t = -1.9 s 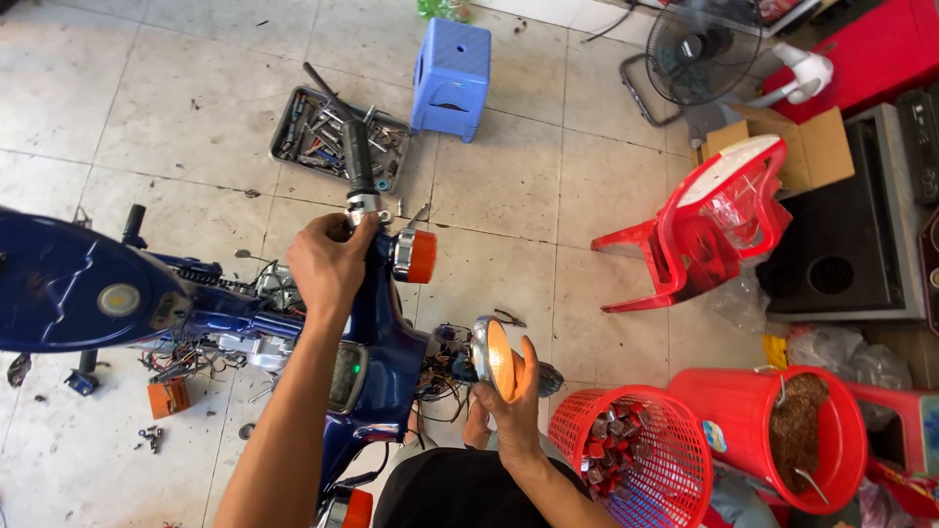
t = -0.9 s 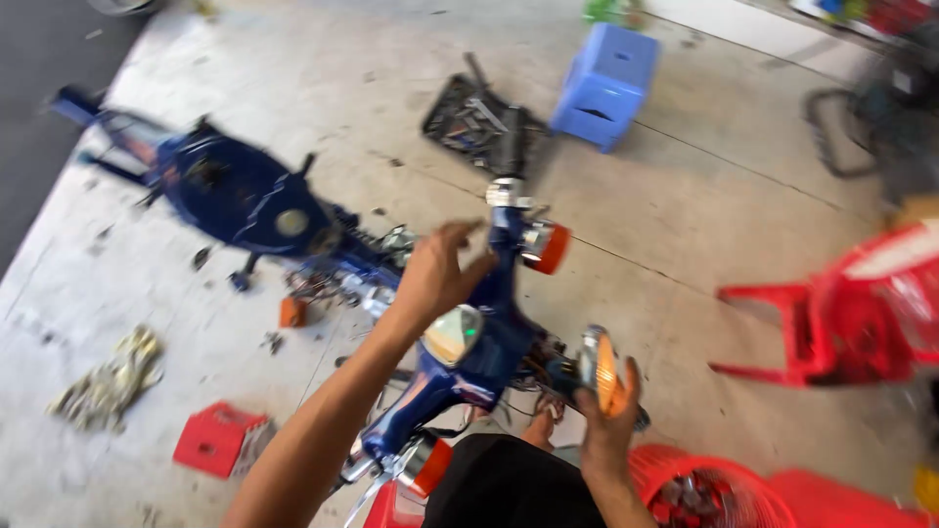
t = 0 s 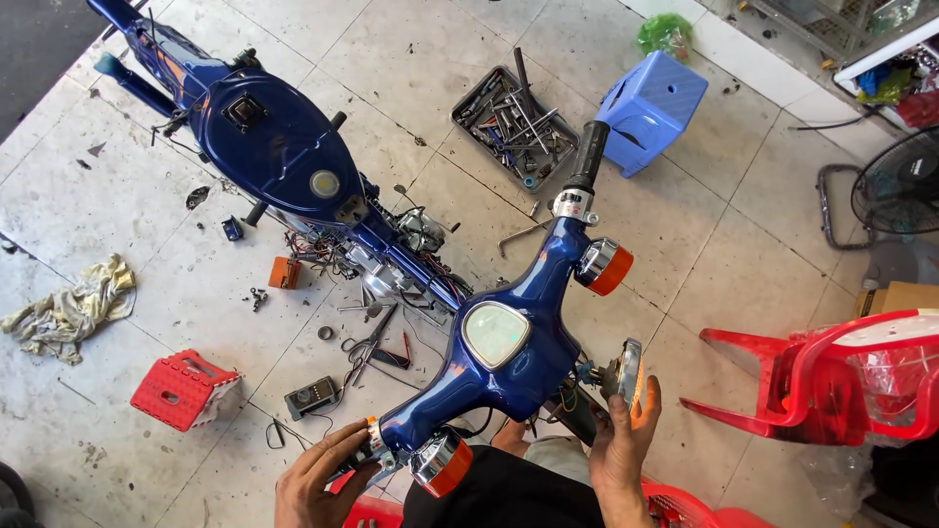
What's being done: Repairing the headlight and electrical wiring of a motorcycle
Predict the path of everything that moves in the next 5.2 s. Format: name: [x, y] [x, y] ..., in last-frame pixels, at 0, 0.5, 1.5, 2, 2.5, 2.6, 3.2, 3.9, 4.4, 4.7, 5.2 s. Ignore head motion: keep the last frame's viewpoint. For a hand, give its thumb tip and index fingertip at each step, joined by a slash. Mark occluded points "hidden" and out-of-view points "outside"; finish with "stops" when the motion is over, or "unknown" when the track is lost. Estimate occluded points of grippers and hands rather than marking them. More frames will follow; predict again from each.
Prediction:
round chrome headlight: [629, 375] [625, 376] [627, 384] [627, 374] [624, 386] [624, 386] [630, 388] [605, 376] stops
left hand: [374, 475]/[369, 436] [371, 461]/[375, 437] [511, 287]/[526, 334] [503, 285]/[524, 337] [352, 454]/[359, 427] [349, 451]/[354, 428] [347, 403]/[348, 391] [573, 221]/[556, 193] [548, 190]/[531, 184] [530, 188]/[516, 184] [530, 187]/[517, 185]
right hand: [614, 403]/[648, 377] [611, 405]/[645, 377] [619, 410]/[643, 382] [615, 400]/[648, 372] [612, 419]/[649, 388] [611, 419]/[649, 386] [631, 420]/[645, 376] [588, 405]/[627, 371] [598, 408]/[633, 378] [598, 408]/[636, 376] [597, 406]/[624, 371]

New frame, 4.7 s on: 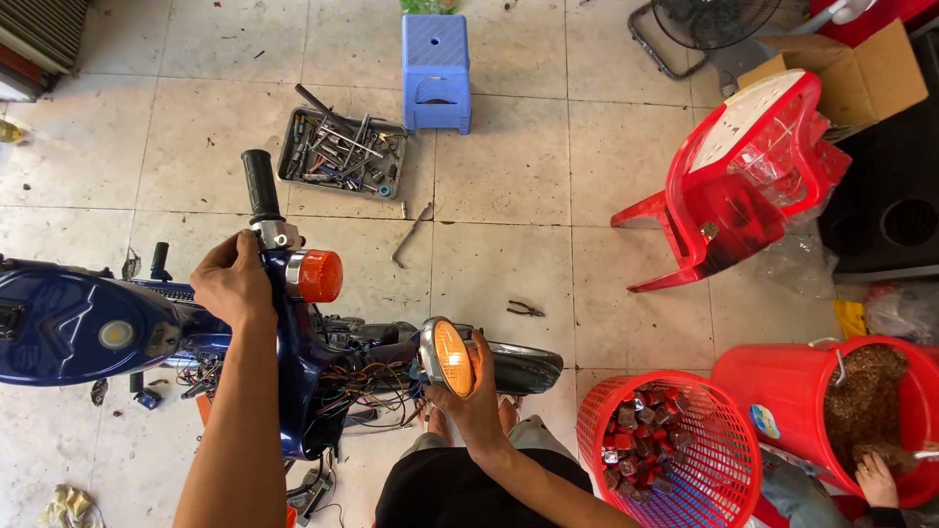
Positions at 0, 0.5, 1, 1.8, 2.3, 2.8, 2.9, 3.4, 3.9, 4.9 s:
round chrome headlight: [448, 358] [441, 360] [440, 359] [417, 377] [427, 372] [429, 370] [428, 371] [427, 373] [428, 374] [481, 356]
left hand: [247, 234]/[241, 236] [239, 234]/[242, 236] [247, 236]/[246, 238] [259, 224]/[251, 231] [251, 230]/[249, 234] [267, 222]/[255, 250] [266, 223]/[254, 249] [264, 231]/[258, 237] [258, 227]/[250, 235] [298, 262]/[273, 251]
right hand: [429, 393]/[475, 335] [425, 392]/[465, 336] [421, 395]/[466, 332] [392, 431]/[442, 346] [400, 425]/[444, 342] [404, 423]/[452, 338] [406, 422]/[455, 339] [400, 424]/[448, 339] [399, 425]/[455, 338] [494, 396]/[497, 325]

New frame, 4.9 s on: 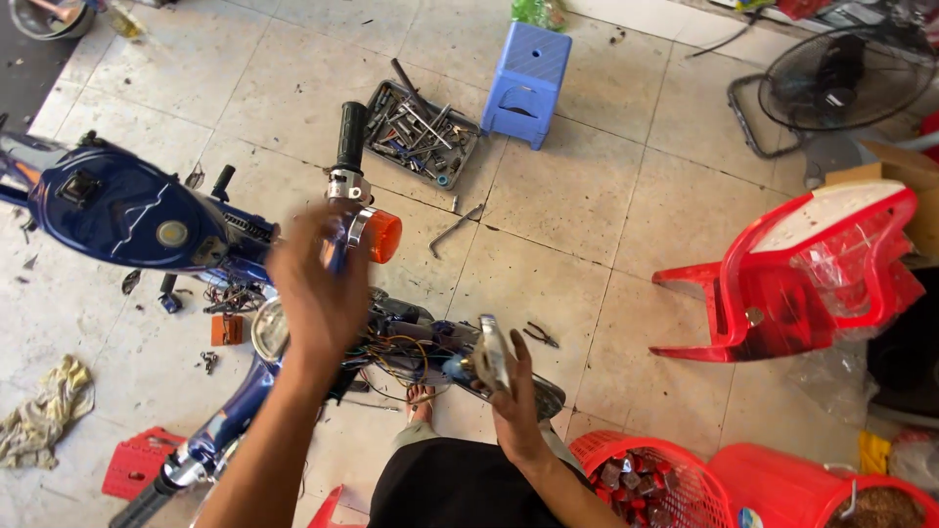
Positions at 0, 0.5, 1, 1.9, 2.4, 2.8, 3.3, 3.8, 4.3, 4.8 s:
round chrome headlight: [491, 353] [503, 372] [514, 360] [516, 370] [524, 380] [519, 394] stops
blue and brass wired bulb socket: [458, 368] [458, 388] [479, 373] [481, 393] [491, 380] [485, 400] stops
left hand: [349, 218]/[330, 201] [465, 400]/[461, 381] [474, 382]/[474, 368] [504, 407]/[481, 386] [453, 441]/[455, 437] [442, 415]/[445, 404] [434, 419]/[435, 406] [404, 417]/[396, 407] [417, 405]/[412, 400] [412, 407]/[413, 397]
right hand: [494, 395]/[514, 329] [514, 422]/[513, 331] [522, 405]/[515, 330] [545, 409]/[509, 347] [551, 401]/[508, 367] [543, 438]/[509, 383] [541, 440]/[514, 374] [542, 437]/[511, 374] stops

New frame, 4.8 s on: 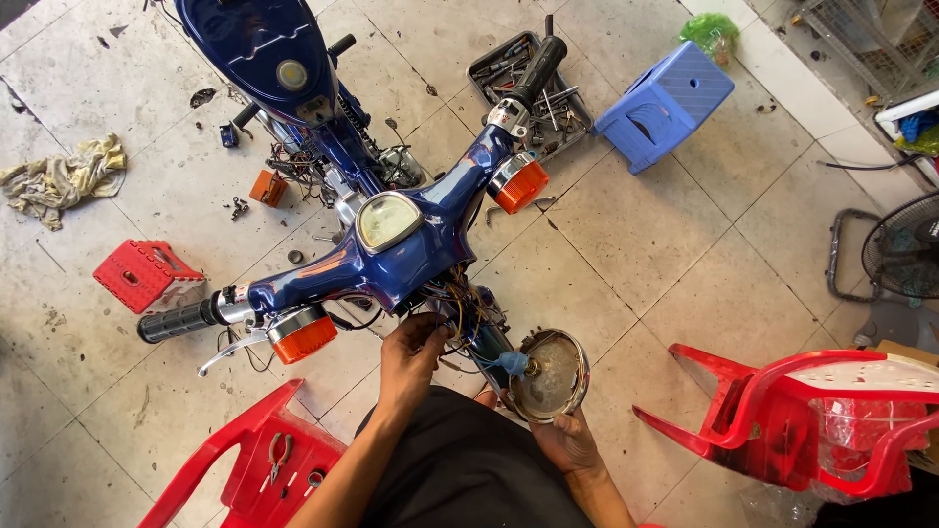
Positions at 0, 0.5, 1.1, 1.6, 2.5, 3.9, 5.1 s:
left hand: [443, 332]/[445, 324] [452, 345]/[446, 320] [441, 339]/[424, 326] [504, 375]/[506, 362] [502, 385]/[506, 365] [506, 384]/[511, 363] [530, 388]/[534, 363]
right hand: [554, 425]/[547, 359] [554, 420]/[547, 357] [558, 426]/[545, 358] [551, 431]/[544, 359] [565, 440]/[536, 373] [548, 437]/[556, 342] [590, 411]/[556, 352]

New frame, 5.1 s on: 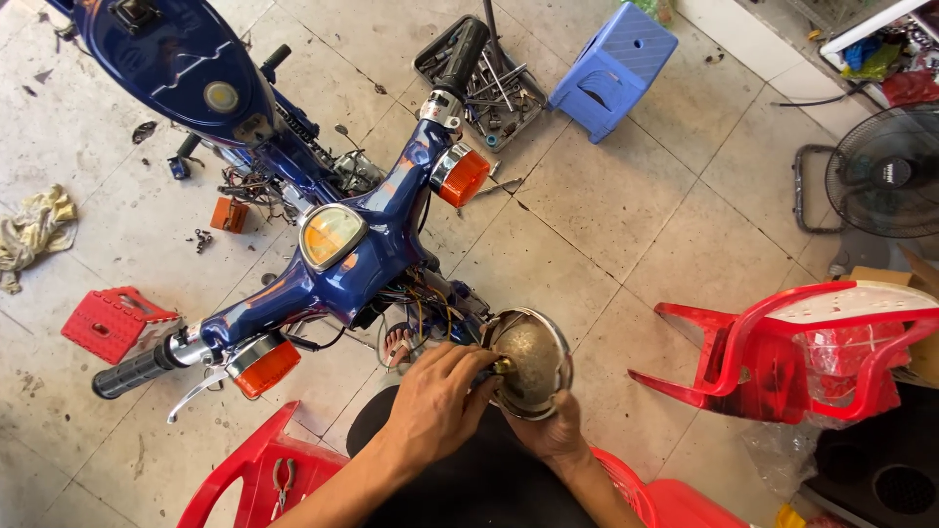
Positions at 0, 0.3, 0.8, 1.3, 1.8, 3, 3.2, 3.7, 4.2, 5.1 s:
round chrome headlight: [527, 362] [524, 364] [524, 372] [518, 375] [537, 367] [552, 372] [548, 370] [551, 374] [562, 374] [595, 377]
blue and brass wired bulb socket: [490, 368] [488, 372] [482, 392] [478, 394] [476, 394] [454, 384] [453, 369] [450, 332] [447, 297] [447, 297]
left hand: [498, 383]/[498, 358] [494, 382]/[490, 355] [493, 397]/[480, 383] [490, 403]/[476, 388] [486, 405]/[488, 378] [447, 367]/[469, 357] [485, 405]/[500, 381] [505, 396]/[523, 374] [502, 396]/[512, 370] [511, 387]/[522, 380]
right hand: [562, 395]/[524, 341] [547, 406]/[515, 351] [551, 414]/[520, 356] [559, 407]/[511, 359] [591, 384]/[521, 338] [610, 403]/[533, 333] [603, 403]/[532, 346] [577, 420]/[532, 358] [586, 408]/[538, 349] [604, 422]/[563, 348]

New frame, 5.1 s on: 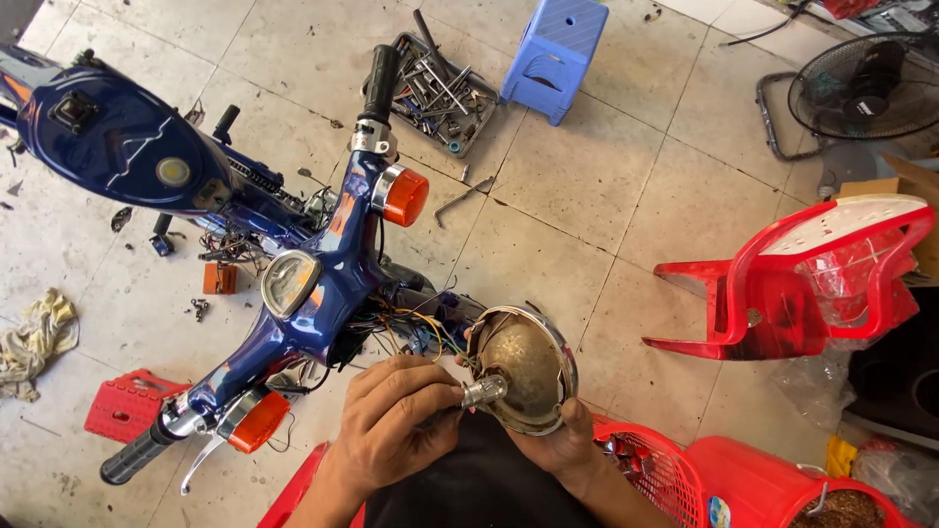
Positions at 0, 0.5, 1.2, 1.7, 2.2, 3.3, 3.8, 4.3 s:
round chrome headlight: [522, 368] [521, 348] [455, 335] [454, 325] [459, 321] [417, 343] [416, 347] hidden
small glass headlight bulb: [483, 390] [418, 384] [375, 407] [380, 409] [387, 407] [382, 416] [481, 402] [646, 343]
left hand: [457, 398]/[458, 389] [410, 405]/[404, 382] [362, 423]/[356, 402] [365, 427]/[360, 407] [371, 426]/[366, 404] [365, 434]/[361, 413] [466, 404]/[473, 400] [633, 345]/[639, 346]
right hand: [563, 408]/[515, 344] [571, 368]/[510, 312] [489, 317]/[463, 314] [481, 315]/[465, 312] [473, 315]/[466, 302] [443, 361]/[439, 327] [503, 404]/[501, 377] [667, 380]/[668, 351]

